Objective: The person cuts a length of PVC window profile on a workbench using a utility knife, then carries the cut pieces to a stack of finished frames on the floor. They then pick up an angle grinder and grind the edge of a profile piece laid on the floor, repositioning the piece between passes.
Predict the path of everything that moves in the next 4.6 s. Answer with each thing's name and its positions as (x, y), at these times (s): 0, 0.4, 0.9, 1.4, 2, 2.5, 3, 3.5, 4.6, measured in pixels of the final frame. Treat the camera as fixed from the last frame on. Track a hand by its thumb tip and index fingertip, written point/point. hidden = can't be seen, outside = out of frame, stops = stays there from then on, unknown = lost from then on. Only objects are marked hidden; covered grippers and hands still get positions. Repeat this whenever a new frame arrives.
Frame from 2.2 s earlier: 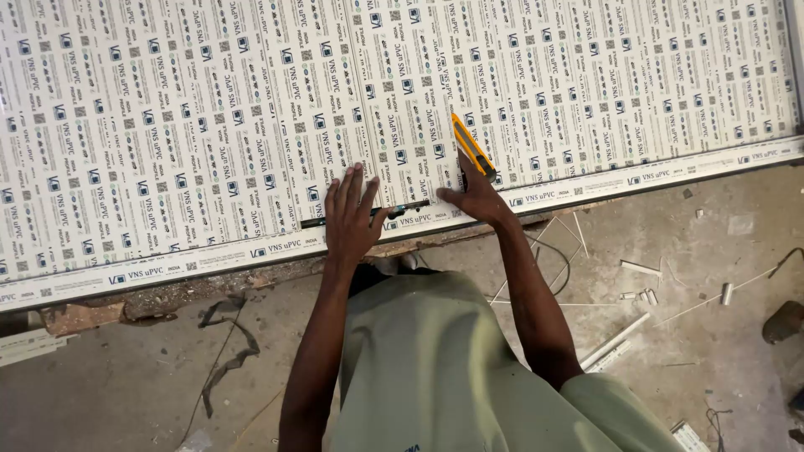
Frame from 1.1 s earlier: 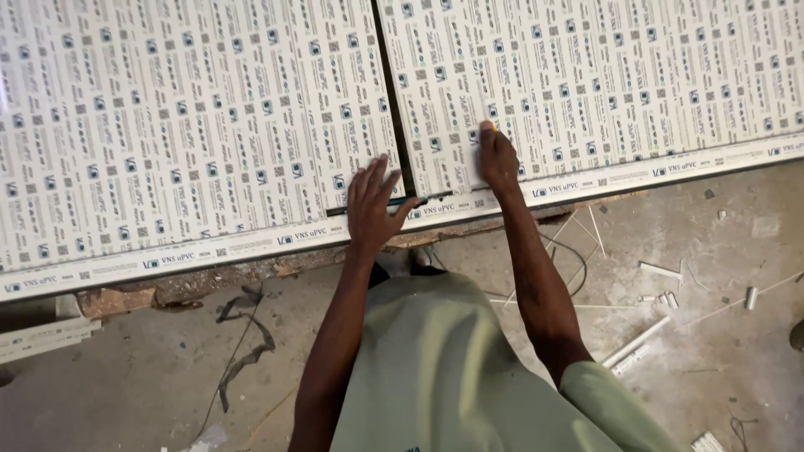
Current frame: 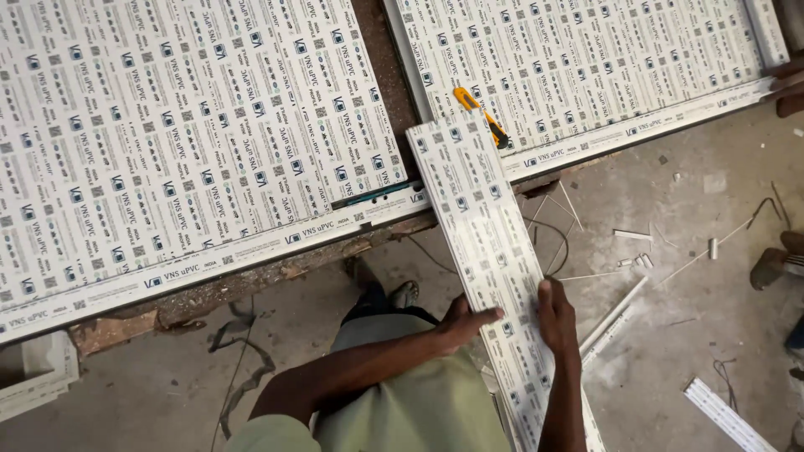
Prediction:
long white printed PVC panel strip: (502, 291) (503, 321) (492, 323) (487, 321) (483, 319) (483, 320) (478, 319) (481, 311) (441, 179)
left hand: (499, 309)/(496, 295) (473, 325)/(461, 325) (397, 168)/(410, 158) (404, 174)/(406, 181) (402, 174)/(406, 184) (407, 177)/(404, 182) (402, 179)/(407, 181) (387, 183)/(405, 177) (408, 145)/(392, 112)
right hand: (544, 283)/(539, 277) (522, 285)/(521, 289) (510, 285)/(509, 293) (505, 287)/(506, 294) (505, 287)/(504, 293) (502, 288)/(506, 295) (501, 289)/(503, 296) (499, 286)/(503, 299) (484, 190)/(503, 211)

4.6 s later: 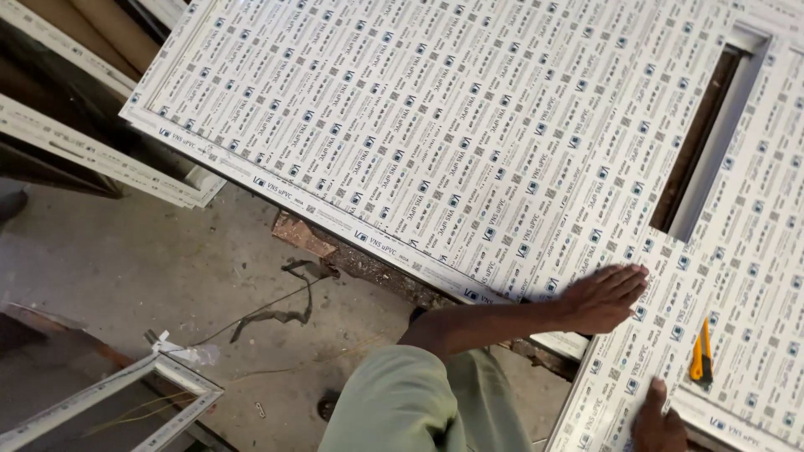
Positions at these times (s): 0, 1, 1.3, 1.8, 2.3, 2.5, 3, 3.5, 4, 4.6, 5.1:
long white printed PVC panel strip: (624, 358) (605, 362) (599, 413) (629, 346) (651, 316) (667, 301) (683, 303) (687, 286) (687, 289) (686, 296) (683, 299)
left hand: (632, 316)/(642, 282) (592, 390)/(593, 349) (556, 437)/(543, 420) (561, 424)/(554, 411) (577, 399)/(560, 404) (591, 362)/(579, 373) (604, 384)/(580, 359) (616, 356)/(631, 336) (619, 351)/(635, 330) (616, 350)/(637, 332) (588, 335)/(607, 307)
right hand: (652, 400)/(646, 428) (616, 446)/outside outside outside (648, 386)/(639, 400) (644, 406)/(662, 409) (647, 403)/(668, 389) (659, 379)/(682, 368) (657, 373)/(683, 362) stops

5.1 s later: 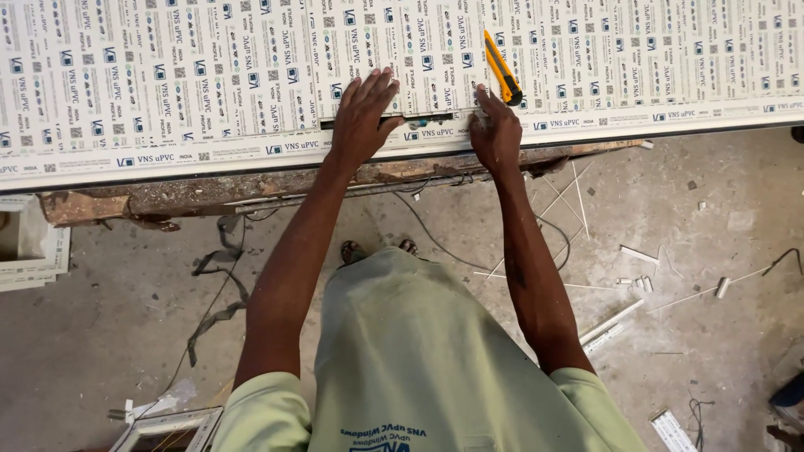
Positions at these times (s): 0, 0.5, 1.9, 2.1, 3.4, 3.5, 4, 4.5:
long white printed PVC panel strip: (443, 28) (437, 26) outside outside (456, 27) (454, 28) outside outside
left hand: (401, 121)/(396, 82) (406, 120)/(396, 83) (403, 125)/(391, 91) (402, 121)/(389, 88) (434, 116)/(413, 61) stops
right hand: (474, 117)/(480, 85) (467, 117)/(478, 87) (465, 124)/(482, 102) (461, 118)/(477, 95) (460, 117)/(475, 92) (460, 120)/(476, 91) (458, 111)/(474, 88) (456, 107)/(474, 92)

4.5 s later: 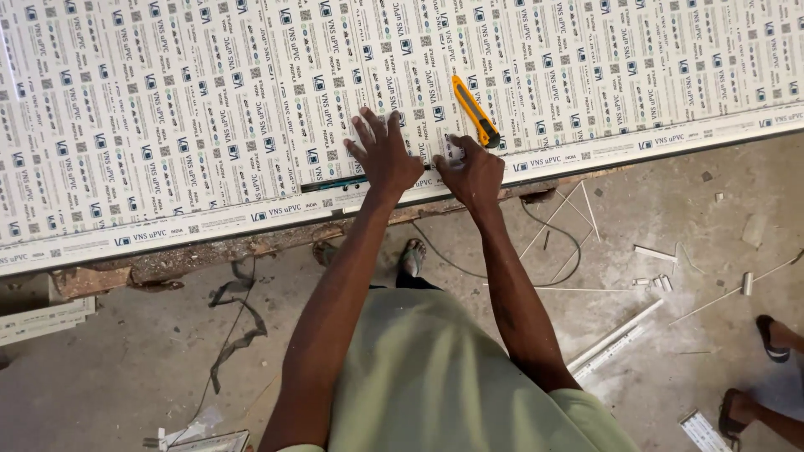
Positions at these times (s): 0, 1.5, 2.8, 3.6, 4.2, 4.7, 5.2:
yellow utility knife: (475, 112) (464, 191) (443, 200) stops
long white printed PVC panel strip: (410, 60) (397, 98) stops
right hand: (436, 158)/(453, 140) (462, 203)/(470, 206) (439, 214)/(447, 203) (439, 214)/(448, 202) (436, 212)/(446, 201) (430, 211)/(443, 215) (432, 207)/(444, 209)

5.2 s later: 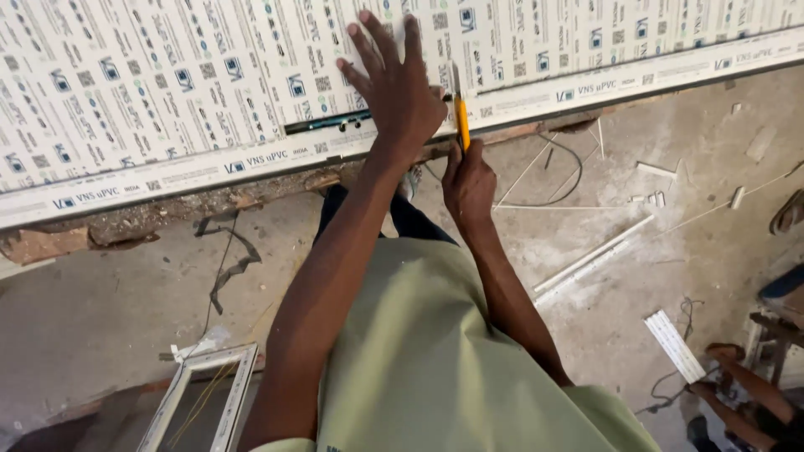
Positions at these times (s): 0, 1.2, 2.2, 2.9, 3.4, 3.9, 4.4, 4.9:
yellow utility knife: (462, 128) (468, 135) (462, 139) (459, 134) (459, 128) (457, 124) (455, 121) (456, 112)
left hand: (428, 75)/(404, 7) (432, 99)/(402, 48) (430, 99)/(424, 67) (441, 96)/(437, 67) (441, 96)/(433, 66) stops
right hand: (450, 143)/(464, 144) (459, 150)/(468, 137) (456, 162)/(468, 134) (454, 157)/(465, 125) (448, 150)/(461, 120) (448, 148)/(460, 114) stops

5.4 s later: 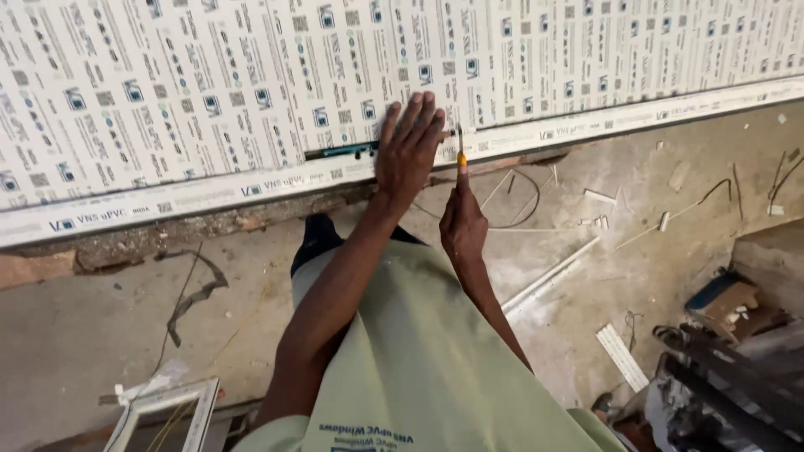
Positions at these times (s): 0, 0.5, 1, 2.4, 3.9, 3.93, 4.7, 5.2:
yellow utility knife: (462, 169) (463, 160) (464, 164) (538, 74) (541, 70) (543, 67) (549, 74) (549, 74)
long white printed PVC panel strip: (435, 33) (435, 33) (435, 33) (435, 33) (435, 33) (435, 33) outside (475, 50)
left hand: (447, 140)/(442, 117) (445, 136)/(439, 113) (447, 141)/(440, 120) (446, 142)/(437, 122) (421, 149)/(417, 115) (416, 150)/(410, 115) (387, 149)/(389, 123) (383, 151)/(385, 131)
right hand: (455, 190)/(467, 162) (453, 185)/(464, 159) (459, 188)/(475, 160) (539, 85)/(527, 89) (529, 87)/(546, 74) (526, 84)/(539, 72) (488, 58)/(496, 80) (486, 121)/(489, 134)

